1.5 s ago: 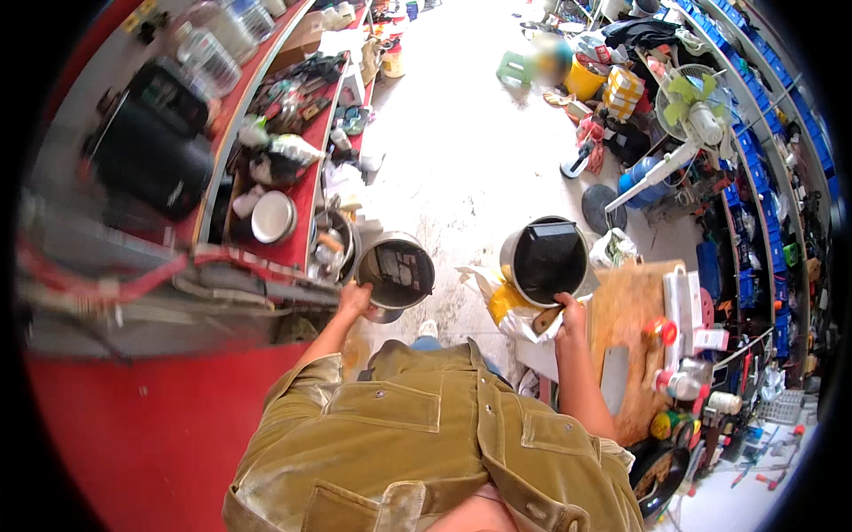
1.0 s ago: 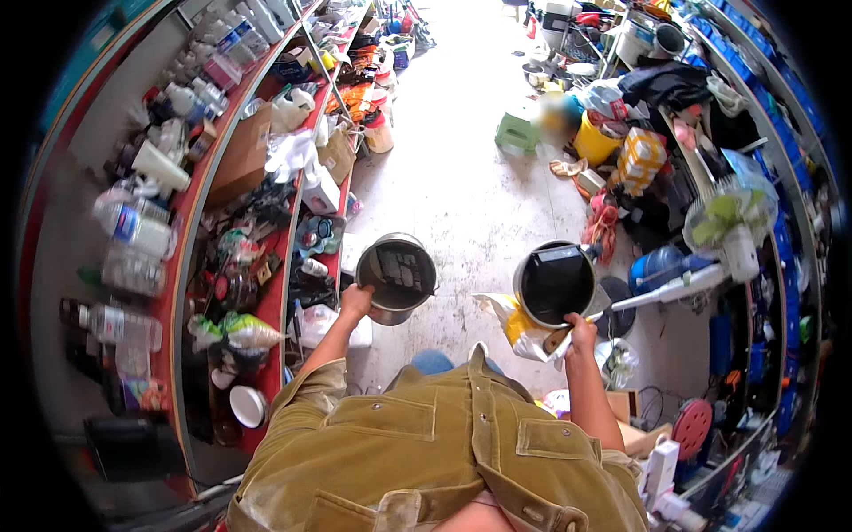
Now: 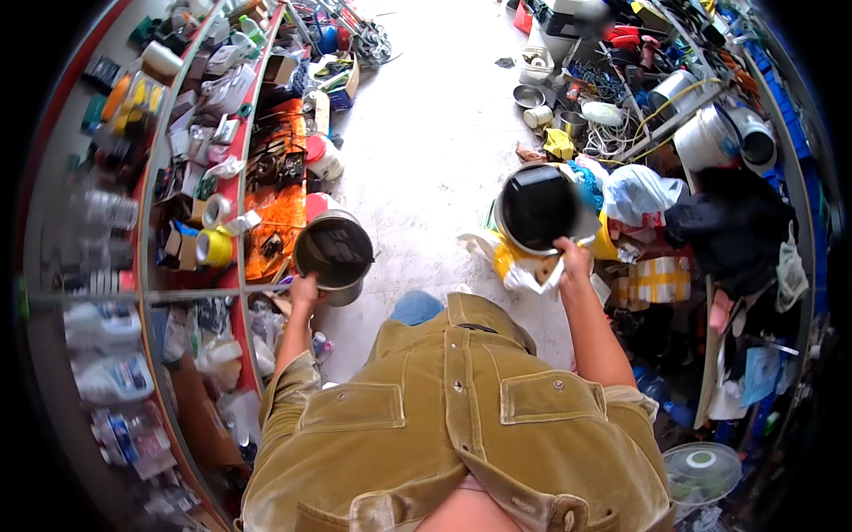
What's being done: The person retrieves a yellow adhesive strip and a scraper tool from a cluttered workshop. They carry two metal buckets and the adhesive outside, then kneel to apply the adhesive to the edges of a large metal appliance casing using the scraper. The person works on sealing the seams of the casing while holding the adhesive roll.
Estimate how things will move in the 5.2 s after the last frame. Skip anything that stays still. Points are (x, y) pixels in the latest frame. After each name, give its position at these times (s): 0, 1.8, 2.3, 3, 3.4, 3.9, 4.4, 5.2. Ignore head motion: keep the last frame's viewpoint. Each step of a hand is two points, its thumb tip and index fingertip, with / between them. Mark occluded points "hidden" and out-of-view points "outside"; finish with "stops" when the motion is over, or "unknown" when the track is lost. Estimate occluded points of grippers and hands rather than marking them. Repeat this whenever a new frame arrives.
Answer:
metal bucket holding a black labelled part: (334, 255) outside outside outside outside outside outside outside
metal bucket holding a black box: (538, 209) outside outside outside outside outside outside outside
white plastic bag with yellow tape: (513, 263) outside outside outside outside outside outside outside
scraper with wooden handle: (550, 267) outside outside outside outside outside outside outside
left hand: (314, 273)/(319, 278) outside outside outside outside outside outside outside
right hand: (555, 240)/(559, 241) outside outside outside outside outside outside outside

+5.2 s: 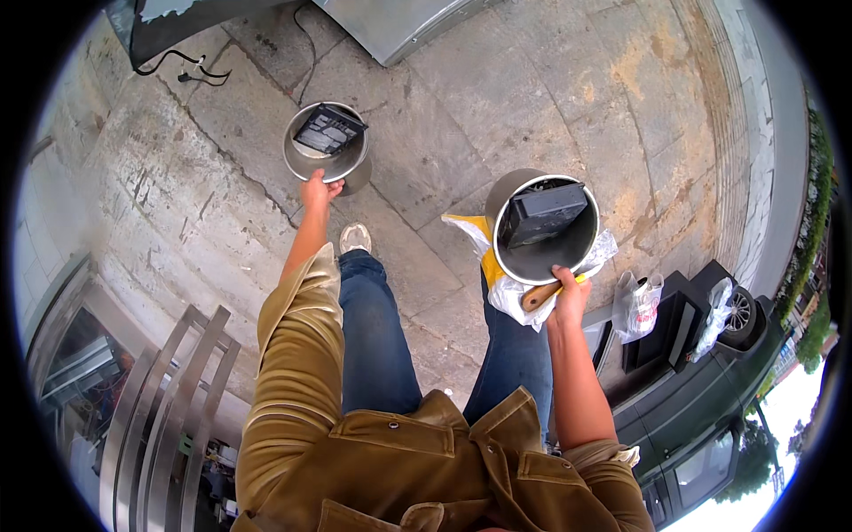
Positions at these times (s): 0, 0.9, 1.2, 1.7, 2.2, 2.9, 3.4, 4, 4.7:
metal bucket holding a black labelled part: (328, 145) (352, 163) (364, 168) stops
metal bucket holding a black box: (542, 227) (530, 217) (554, 217) (684, 261) (822, 190) hidden hidden hidden hidden
white plastic bag with yellow tape: (503, 277) (491, 258) (505, 261) (624, 320) (769, 262) hidden hidden hidden hidden
scraper with wooden handle: (549, 291) (551, 285) (569, 289) (657, 322) (782, 257) hidden hidden hidden hidden
left hand: (319, 170)/(330, 175) (350, 191)/(343, 199) (350, 209)/(346, 214) (301, 326)/(286, 321) (799, 156)/(780, 78) unknown
right hand: (554, 269)/(562, 257) (553, 265)/(568, 246) (572, 268)/(584, 249) (662, 300)/(667, 286) (792, 230)/(790, 210) unknown

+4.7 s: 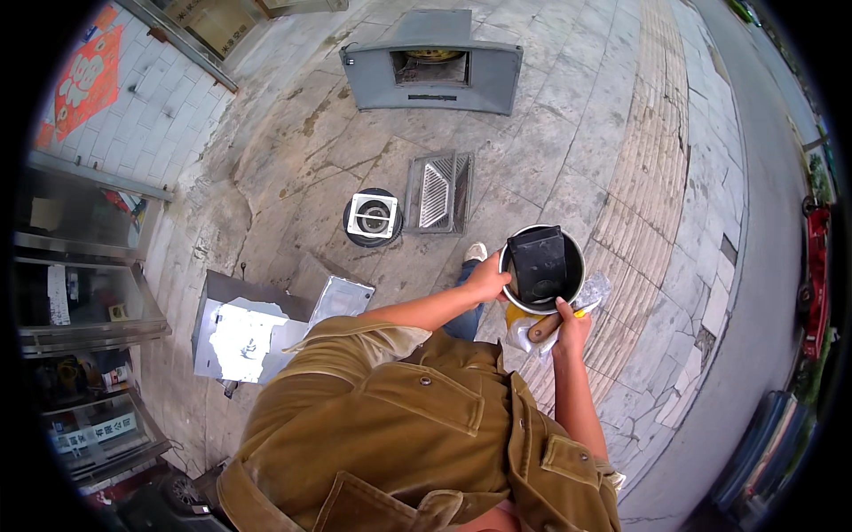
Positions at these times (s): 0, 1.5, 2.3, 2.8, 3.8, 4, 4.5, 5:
metal bucket holding a black box: (542, 269) (544, 105) (541, 98) (541, 90) stops
white plastic bag with yellow tape: (528, 326) (594, 100) (552, 101) (526, 106) (521, 110) stops
scraper with wooden handle: (554, 321) (609, 101) (564, 103) (530, 101) (468, 83) (468, 84) (444, 81) (439, 80)
left hand: (509, 278)/(513, 257) (534, 116)/(527, 111) (535, 107)/(530, 105) (525, 105)/(521, 100) (478, 84)/(469, 87) (477, 84)/(469, 87) (450, 81)/(446, 82) (447, 79)/(441, 82)
right hand: (559, 302)/(567, 295) (605, 98)/(609, 101) (560, 100)/(563, 101) (529, 98)/(527, 100) stops

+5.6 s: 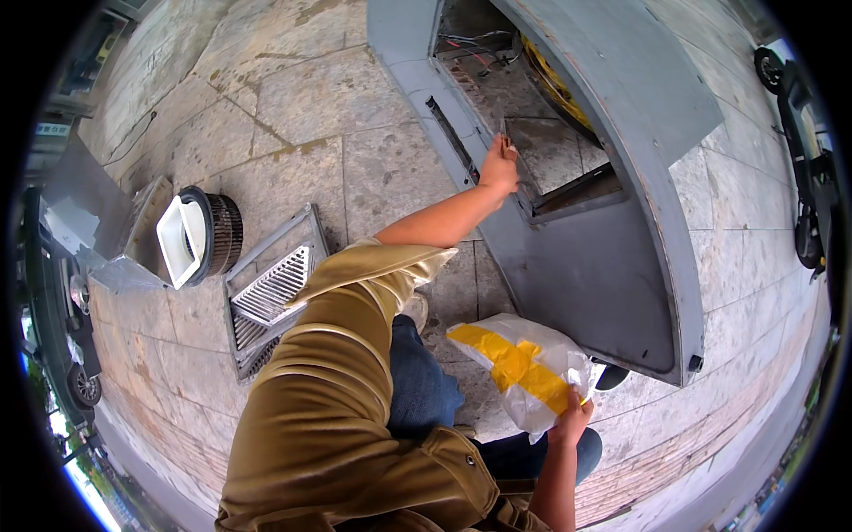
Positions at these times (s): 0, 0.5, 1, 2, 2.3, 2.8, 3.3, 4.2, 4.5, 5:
white plastic bag with yellow tape: (524, 368) (523, 366) (523, 370) (518, 359) (506, 347) (509, 344) (513, 344) (496, 299) (500, 307) (492, 311)
scraper with wooden handle: (505, 136) (497, 131) (490, 113) (465, 106) (443, 99) (446, 78) (429, 74) (450, 223) (476, 292) (481, 284)
left hand: (514, 150)/(501, 136) (506, 141)/(495, 131) (489, 121)/(487, 117) (455, 122)/(458, 101) (431, 120)/(436, 106) (430, 92)/(432, 86) (413, 85)/(426, 72) (406, 229)/(433, 218) (437, 292)/(463, 287) (453, 289)/(464, 281)
right hand: (573, 389)/(572, 381) (572, 392)/(571, 383) (570, 393)/(569, 385) (562, 378)/(556, 373) (547, 369)/(545, 363) (551, 370)/(550, 365) (554, 369)/(550, 363) (541, 323)/(534, 314) (525, 328)/(524, 316) (516, 331)/(516, 321)

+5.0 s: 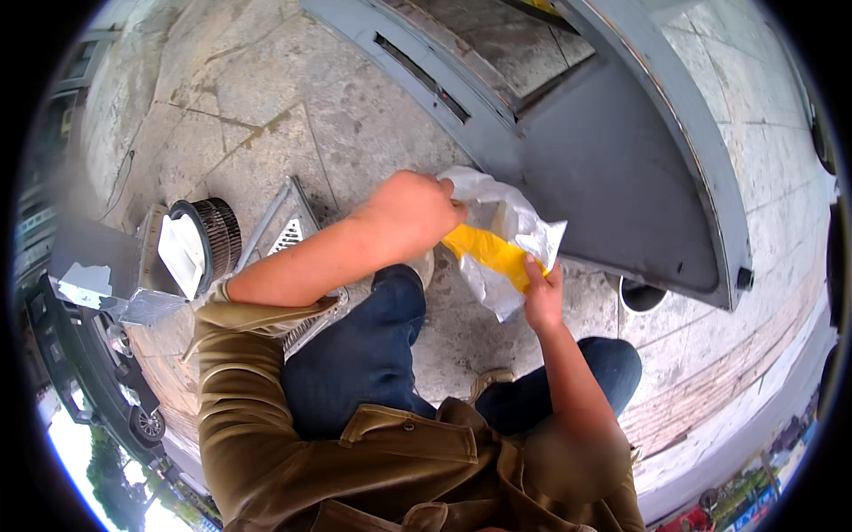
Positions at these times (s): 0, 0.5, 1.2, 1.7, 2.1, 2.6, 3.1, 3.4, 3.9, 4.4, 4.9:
scraper with wooden handle: (470, 210) (385, 38) (384, 7) (368, 5) outside (400, 26) (399, 28) (414, 23) (399, 20) (387, 29) (390, 29)
left hand: (437, 222)/(450, 211) (366, 60)/(374, 42) (366, 20)/(374, 8) (354, 30)/(360, 14) (353, 21)/(368, 4) (379, 47)/(402, 31) (379, 45)/(389, 33) (397, 31)/(404, 27) (383, 40)/(389, 27) (366, 45)/(376, 33) (370, 49)/(381, 35)
right hand: (530, 259)/(529, 248) (545, 263)/(542, 254) (551, 267)/(548, 260) (549, 263)/(545, 258) stops

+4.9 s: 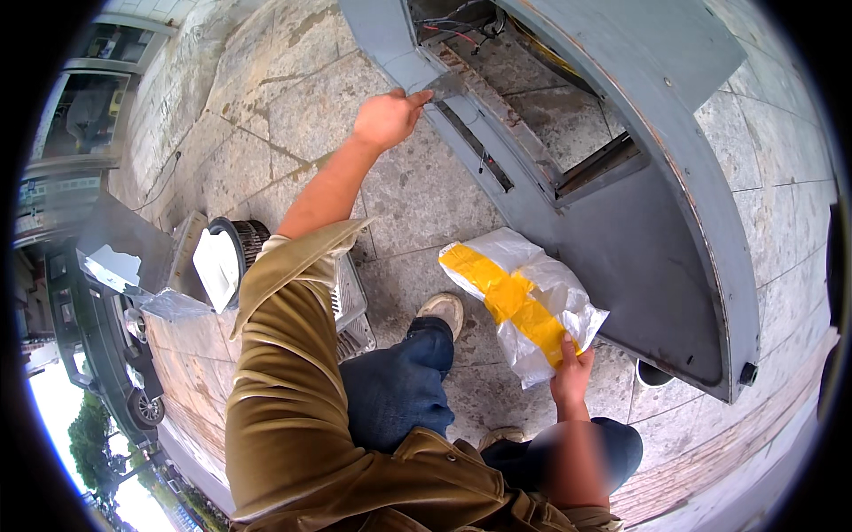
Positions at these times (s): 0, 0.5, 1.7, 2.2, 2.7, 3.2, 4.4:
scraper with wooden handle: (438, 90) (431, 89) (462, 99) (474, 114) (470, 113) (478, 117) (495, 79)
left hand: (418, 109)/(429, 95) (408, 113)/(420, 88) (430, 100)/(455, 84) (440, 120)/(466, 100) (445, 129)/(456, 106) (454, 124)/(458, 118) (478, 104)/(482, 76)

